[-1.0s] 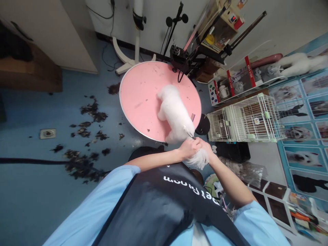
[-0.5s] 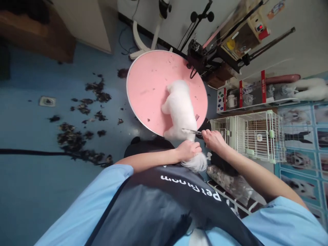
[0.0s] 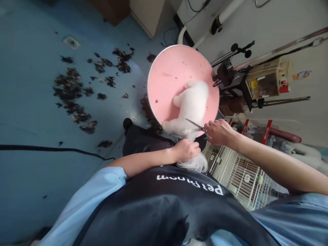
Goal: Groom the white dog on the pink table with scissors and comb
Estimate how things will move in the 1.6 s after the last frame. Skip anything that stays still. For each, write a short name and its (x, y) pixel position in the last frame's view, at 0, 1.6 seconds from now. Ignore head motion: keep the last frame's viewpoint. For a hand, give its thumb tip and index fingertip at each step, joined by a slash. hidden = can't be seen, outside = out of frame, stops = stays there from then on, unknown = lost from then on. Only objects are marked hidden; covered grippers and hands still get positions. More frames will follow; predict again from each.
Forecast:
metal grooming scissors: (199, 127) (192, 135)
left hand: (197, 152)/(192, 153) (184, 140)/(177, 143)
right hand: (211, 132)/(208, 128) (199, 145)/(200, 137)

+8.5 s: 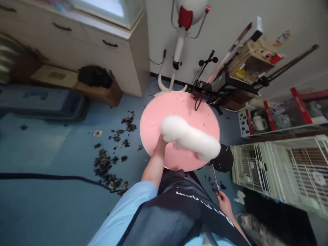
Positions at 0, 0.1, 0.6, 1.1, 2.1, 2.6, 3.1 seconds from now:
small white fluffy dog: (190, 137) (190, 139) (191, 138) (193, 139) (197, 139) stops
metal grooming scissors: (216, 180) (210, 186) (170, 161) (162, 157) (175, 144) (167, 164) (173, 137)
metal grooming comb: hidden (217, 194) (169, 168) (154, 160) (152, 138) (147, 152) (147, 139)
left hand: (166, 128)/(171, 129) (166, 126)/(172, 126) (169, 128)/(168, 126) (180, 130)/(183, 130) (185, 135)/(185, 136) (186, 136)/(187, 136) (186, 139)/(184, 140)
right hand: (217, 192)/(217, 195) (210, 197)/(208, 199) (175, 169)/(173, 168) (159, 169)/(159, 165) (162, 146)/(171, 145) (158, 157)/(160, 157) (160, 141)/(161, 138)

